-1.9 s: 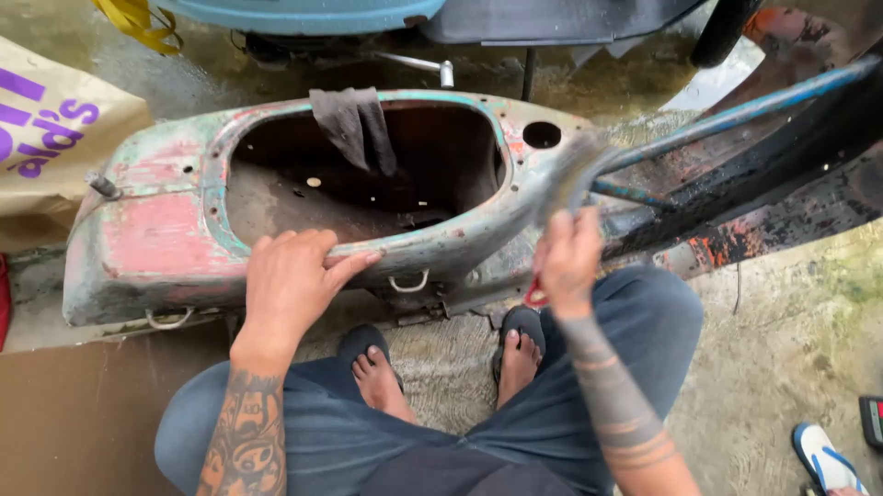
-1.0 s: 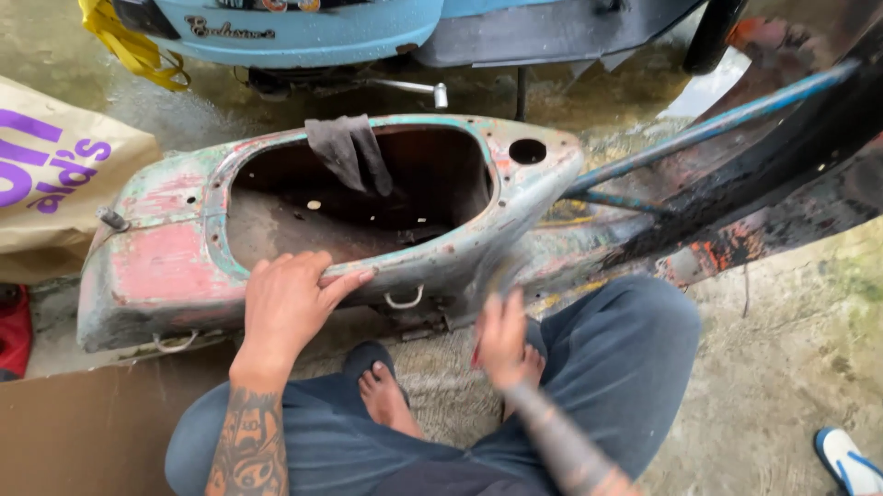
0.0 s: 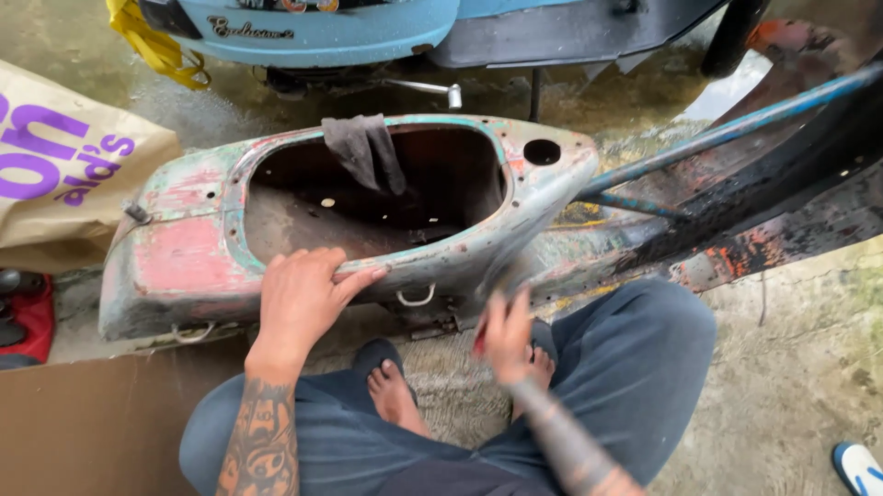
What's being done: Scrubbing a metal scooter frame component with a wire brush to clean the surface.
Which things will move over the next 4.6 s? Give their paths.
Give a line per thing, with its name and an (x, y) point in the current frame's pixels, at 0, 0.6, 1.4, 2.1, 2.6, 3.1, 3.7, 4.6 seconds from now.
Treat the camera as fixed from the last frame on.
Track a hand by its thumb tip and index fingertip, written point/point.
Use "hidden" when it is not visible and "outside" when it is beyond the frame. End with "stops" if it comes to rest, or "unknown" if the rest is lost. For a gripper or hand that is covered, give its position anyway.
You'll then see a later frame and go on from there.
wire brush with red and grey handle: (504, 293) (568, 210) (483, 318) (577, 193) (500, 295) (549, 256) (712, 185) (687, 202)
left hand: (379, 274)/(333, 286) (378, 273)/(332, 284) (377, 274)/(334, 287) (376, 277)/(328, 288) (373, 275)/(328, 287) (375, 272)/(330, 283) (421, 288)/(399, 242) (440, 261)/(384, 193)
right hand: (492, 297)/(490, 302) (560, 214)/(552, 226) (477, 320)/(477, 328) (559, 199)/(565, 202) (484, 295)/(525, 278) (542, 256)/(527, 264) (707, 176)/(705, 177) (679, 204)/(695, 176)

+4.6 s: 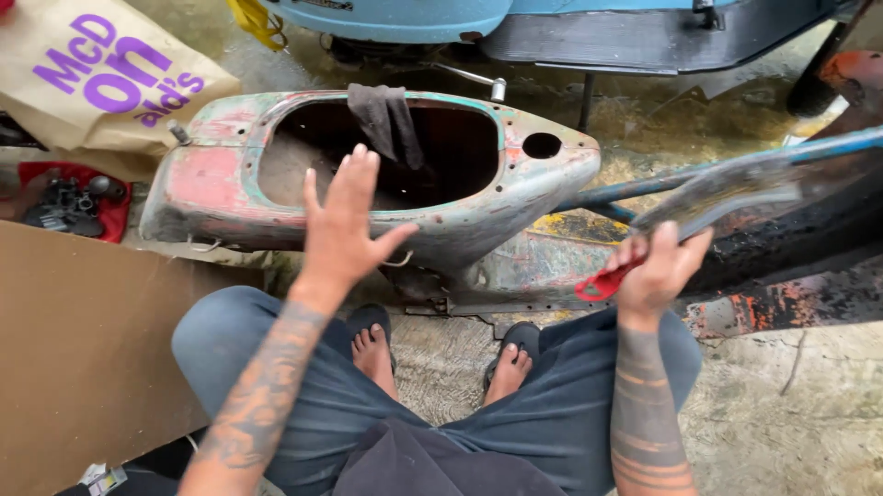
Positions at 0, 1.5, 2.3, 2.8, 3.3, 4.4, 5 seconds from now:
wire brush with red and grey handle: (682, 226) (455, 314) (465, 272) (460, 298) (463, 309) (465, 273) (469, 239)
left hand: (418, 230)/(375, 155) (362, 231)/(330, 225) (365, 231)/(336, 224) stops
right hand: (671, 226)/(696, 201) (444, 315)/(461, 316) (447, 272)/(475, 267) (447, 297)/(474, 287) (448, 311)/(470, 305) (444, 275)/(472, 268) (450, 246)/(481, 235)

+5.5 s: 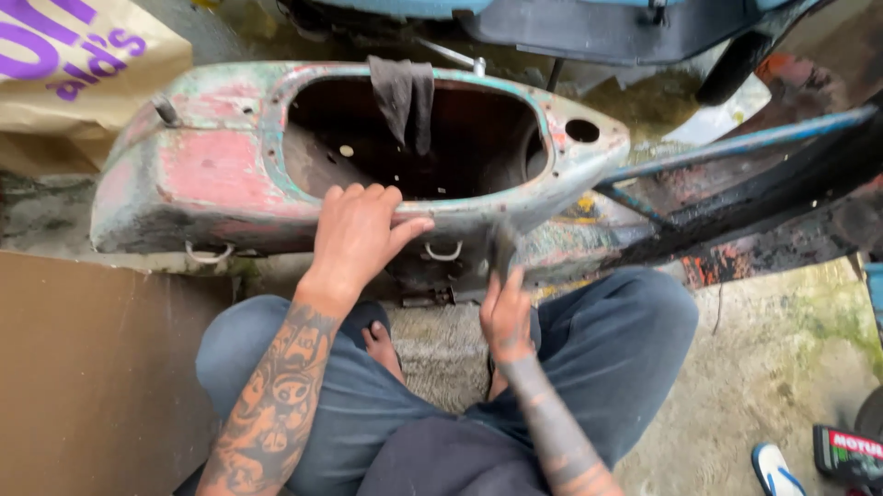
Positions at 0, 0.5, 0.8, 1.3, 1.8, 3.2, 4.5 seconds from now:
wire brush with red and grey handle: (502, 273) (498, 281) (519, 218) (505, 261) (492, 290) (701, 195) (730, 208)
left hand: (426, 226)/(390, 218) (427, 226)/(391, 216) (429, 228)/(393, 219) (430, 228)/(392, 219) (429, 230)/(391, 223) (575, 319)/(596, 264) (515, 198)/(471, 128)
right hand: (492, 280)/(515, 267) (488, 286)/(512, 273) (498, 228)/(526, 213) (482, 266)/(511, 252) (482, 294)/(503, 285) (708, 192)/(715, 172) (746, 206)/(719, 225)

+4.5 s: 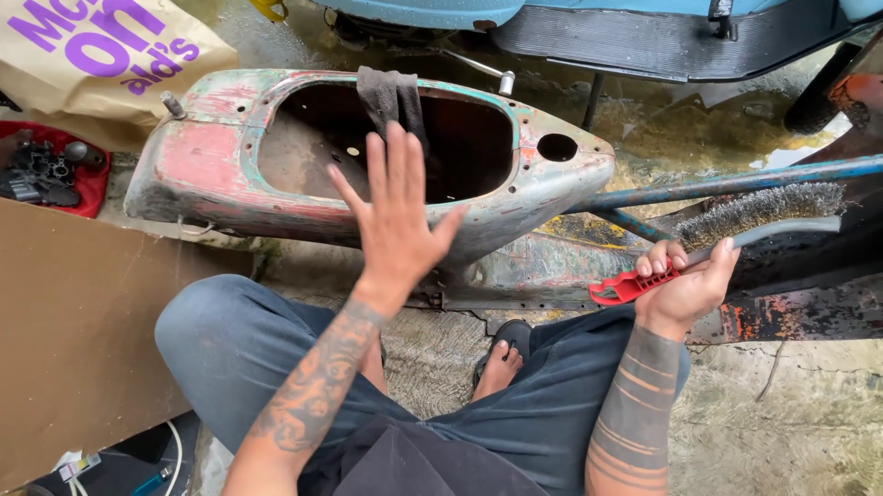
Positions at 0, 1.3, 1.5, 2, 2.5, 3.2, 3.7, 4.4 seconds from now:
wire brush with red and grey handle: (715, 245) (482, 260) (483, 268) (480, 281) (488, 216) (514, 228) (488, 263) (487, 263)
left hand: (466, 207)/(413, 133) (384, 208)/(347, 219) (389, 224)/(356, 216) (393, 224)/(362, 210) stops
right hand: (732, 246)/(701, 263) (474, 267)/(480, 272) (473, 277)/(493, 268) (468, 284)/(486, 279) (476, 232)/(501, 220) (495, 238)/(521, 227) (474, 270)/(505, 260) (471, 273)/(495, 266)

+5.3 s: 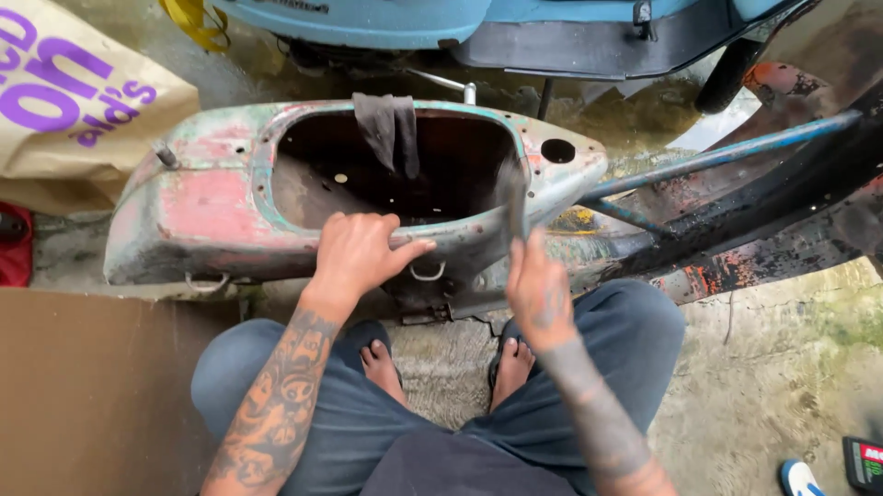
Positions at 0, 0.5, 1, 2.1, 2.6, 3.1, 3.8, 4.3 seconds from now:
wire brush with red and grey handle: (517, 231) (498, 274) (505, 217) (495, 248) (489, 293) (483, 364) (484, 370) (506, 284)
left hand: (426, 249)/(388, 240) (425, 250)/(391, 240) (426, 247)/(389, 240) (425, 250)/(390, 240) (425, 250)/(388, 241) (426, 250)/(377, 254) (428, 249)/(380, 251) (426, 247)/(383, 249)
right hand: (512, 247)/(533, 226) (494, 286)/(509, 278) (500, 231)/(521, 216) (484, 261)/(511, 245) (485, 306)/(502, 286) (479, 347)/(473, 338) (482, 376)/(480, 367) (502, 321)/(518, 286)

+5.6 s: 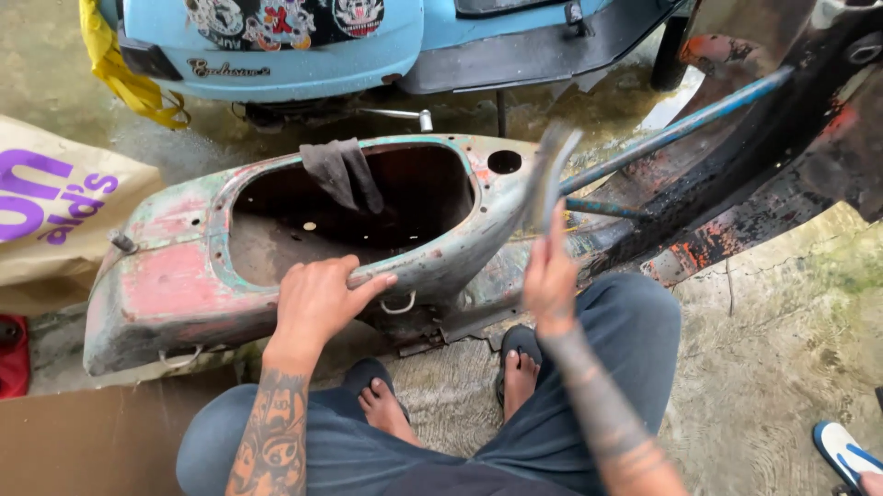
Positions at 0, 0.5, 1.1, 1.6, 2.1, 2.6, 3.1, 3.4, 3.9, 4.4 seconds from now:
wire brush with red and grey handle: (546, 207) (565, 182) (550, 227) (560, 229) (542, 238) (537, 241) (553, 252) (586, 167) (652, 154) (653, 157)
left hand: (390, 284)/(347, 288) (392, 285)/(347, 293) (389, 283)/(350, 293) (391, 284)/(348, 292) (389, 285)/(348, 294) (389, 286)/(348, 291) (390, 286)/(349, 292) (390, 285)/(349, 290) (489, 299)/(499, 250) (544, 198)/(567, 165)
right hand: (539, 245)/(557, 205) (559, 207)/(575, 168) (542, 251)/(561, 217) (552, 254)/(570, 219) (540, 260)/(559, 221) (533, 271)/(547, 228) (545, 282)/(561, 242) (573, 196)/(587, 152) (643, 172)/(668, 144) (647, 176)/(664, 147)

